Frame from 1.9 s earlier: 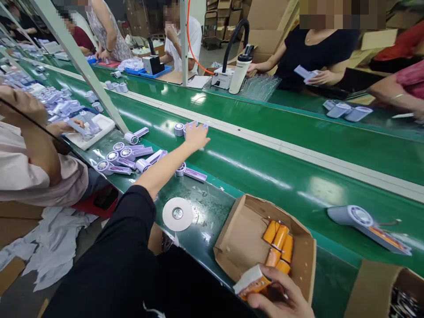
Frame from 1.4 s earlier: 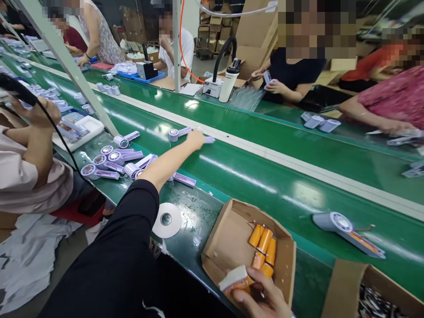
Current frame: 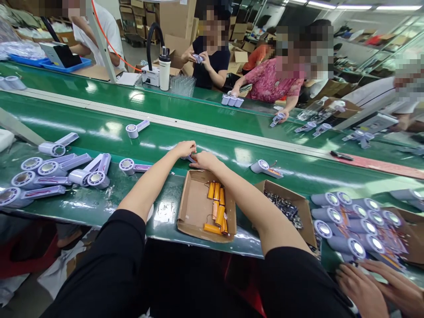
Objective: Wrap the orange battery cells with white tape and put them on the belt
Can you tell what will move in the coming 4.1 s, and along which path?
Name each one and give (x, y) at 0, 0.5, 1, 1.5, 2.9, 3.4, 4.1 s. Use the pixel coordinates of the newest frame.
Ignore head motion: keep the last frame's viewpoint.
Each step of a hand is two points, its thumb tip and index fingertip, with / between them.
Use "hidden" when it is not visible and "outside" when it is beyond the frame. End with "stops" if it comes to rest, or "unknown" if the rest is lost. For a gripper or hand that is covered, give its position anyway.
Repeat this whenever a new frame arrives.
white tape roll: (150, 211) (150, 211) (133, 213) (132, 219) (185, 233) (192, 220) (200, 252)
orange battery cell: (193, 160) (209, 164) (240, 170) stops
purple handheld fan housing: (189, 158) (194, 156) (234, 166) stops
orange battery cell: hidden hidden hidden hidden (203, 223) (213, 217) (241, 197)
left hand: (198, 152)/(195, 149) (162, 183)/(164, 179) (125, 230)/(135, 218) (126, 230)/(134, 226) (162, 236)/(177, 238) (168, 219)/(184, 220) (182, 246)/(192, 239)
right hand: (190, 165)/(191, 159) (196, 161)/(195, 159) (172, 221)/(170, 211) (168, 255)/(167, 245) (203, 243)/(198, 219) (206, 228)/(204, 216) (238, 200)/(236, 191)

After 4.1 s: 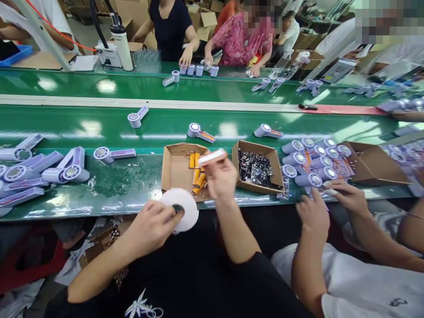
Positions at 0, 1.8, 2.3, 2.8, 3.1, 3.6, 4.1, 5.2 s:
white tape roll: (178, 209) (113, 190) (113, 190) (113, 190) (113, 190) (125, 197) (105, 195) (157, 202)
orange battery cell: (212, 159) (187, 136) (190, 142) (185, 137) (185, 141) (207, 131) stops
purple handheld fan housing: (137, 117) (171, 139) (181, 141) (181, 140) (181, 138) (200, 127) stops
left hand: (169, 213)/(176, 205) (171, 135)/(168, 135) (175, 131)/(177, 130) unknown
right hand: (207, 161)/(208, 155) (178, 134)/(176, 130) (182, 141)/(180, 138) (180, 141)/(177, 138) (181, 140)/(184, 138) (185, 131)/(190, 134) (140, 252)/(146, 249) (177, 193)/(169, 183)

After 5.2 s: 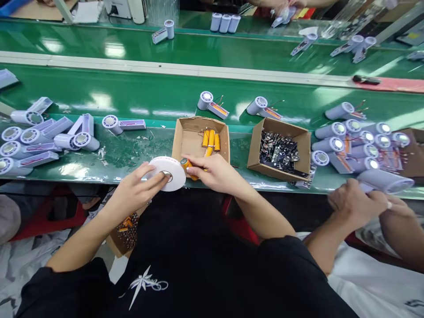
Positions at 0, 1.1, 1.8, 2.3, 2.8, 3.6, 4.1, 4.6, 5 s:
white tape roll: (166, 174) (133, 151) stops
orange battery cell: (189, 169) (279, 146) (308, 135) (307, 164) (300, 187) (255, 199) (240, 204) (227, 208) (230, 216)
small black circuit board: hidden hidden hidden (279, 172) (260, 192) (296, 171) (290, 169) (267, 177) (289, 152)
left hand: (150, 184)/(171, 181) (137, 164)/(134, 149) unknown
right hand: (187, 167)/(179, 157) (257, 156)/(250, 152) (312, 134)/(304, 131) (309, 167)/(292, 159) (310, 184)/(294, 176) (250, 203)/(249, 195) unknown

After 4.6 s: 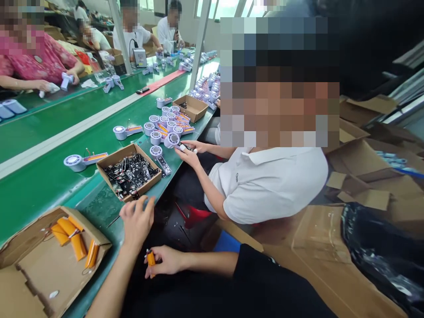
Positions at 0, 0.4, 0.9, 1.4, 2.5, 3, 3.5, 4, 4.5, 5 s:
orange battery cell: (151, 260) (160, 268) outside outside outside outside outside (23, 295) outside outside
small black circuit board: (145, 203) (129, 182) hidden hidden hidden hidden hidden hidden hidden hidden
left hand: (149, 203)/(154, 194) (133, 191)/(138, 184) outside/(160, 313) outside outside outside outside outside outside outside
right hand: (147, 272)/(143, 266) (154, 271)/(154, 258) unknown

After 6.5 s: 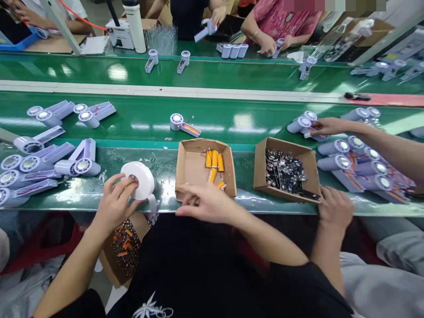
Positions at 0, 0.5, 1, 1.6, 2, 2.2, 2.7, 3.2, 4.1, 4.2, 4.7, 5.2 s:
white tape roll: (137, 180) (125, 176) (167, 191) (176, 196) (181, 196) (183, 203) (138, 181) stops
orange battery cell: hidden (211, 175) (199, 171) (204, 183) (200, 181) (208, 177) (272, 179) (268, 192) (169, 123) (171, 125) (173, 135) (177, 133)
purple handheld fan housing: (96, 114) (96, 114) (96, 114) (96, 114) (96, 114) (96, 114) (96, 114) (126, 122) (156, 132) (159, 131) (162, 136) (169, 132)
left hand: (136, 196)/(142, 186) (125, 194)/(131, 184) (152, 201)/(171, 198) (159, 204)/(177, 203) (165, 202)/(184, 200) (182, 221)/(195, 214) (139, 181)/(143, 168) (136, 128)/(136, 125) (158, 127)/(160, 129) (160, 127)/(161, 129) (167, 127)/(168, 129) (168, 123)/(170, 126)
right hand: (174, 210)/(174, 196) (201, 179)/(203, 175) (201, 180)/(201, 167) (197, 198)/(196, 176) (195, 196)/(192, 176) (215, 176)/(218, 159) (265, 181)/(289, 158) (260, 191)/(274, 172) (166, 127)/(162, 118) (167, 129)/(162, 122) (171, 140)/(168, 136) (175, 118)/(172, 116)

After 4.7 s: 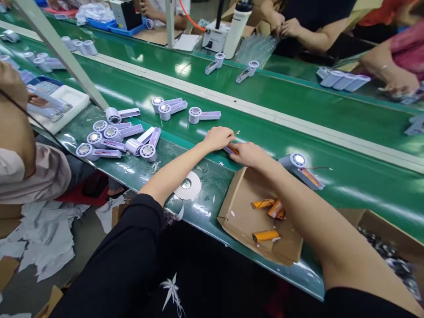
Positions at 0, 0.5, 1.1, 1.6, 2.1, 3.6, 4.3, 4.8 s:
white tape roll: (187, 185) (187, 185) (187, 185) (201, 201) (195, 193) (207, 227) (183, 188) (183, 188)
orange battery cell: (232, 149) (239, 150) (258, 156) (271, 162) (271, 162) (271, 162) (271, 162) hidden
purple handheld fan housing: (227, 148) (234, 147) (246, 150) (281, 160) stops
orange battery cell: (262, 203) (262, 203) (262, 203) (262, 203) (259, 202) outside (357, 201) (254, 132)
purple handheld fan housing: (202, 115) (202, 115) (202, 115) (202, 115) (202, 115) (202, 115) (243, 128) (243, 135)
left hand: (231, 139)/(230, 141) (235, 136)/(233, 139) (216, 164)/(218, 160) (185, 202)/(200, 205) (184, 203)/(198, 204) (192, 233)/(209, 238) (234, 138)/(233, 133) (243, 127)/(240, 126)
right hand: (229, 154)/(226, 148) (248, 135)/(243, 130) (259, 166)/(254, 161) (185, 245)/(190, 245) (263, 203)/(254, 197) (368, 227)/(350, 200) (337, 205)/(364, 186) (251, 136)/(250, 130)

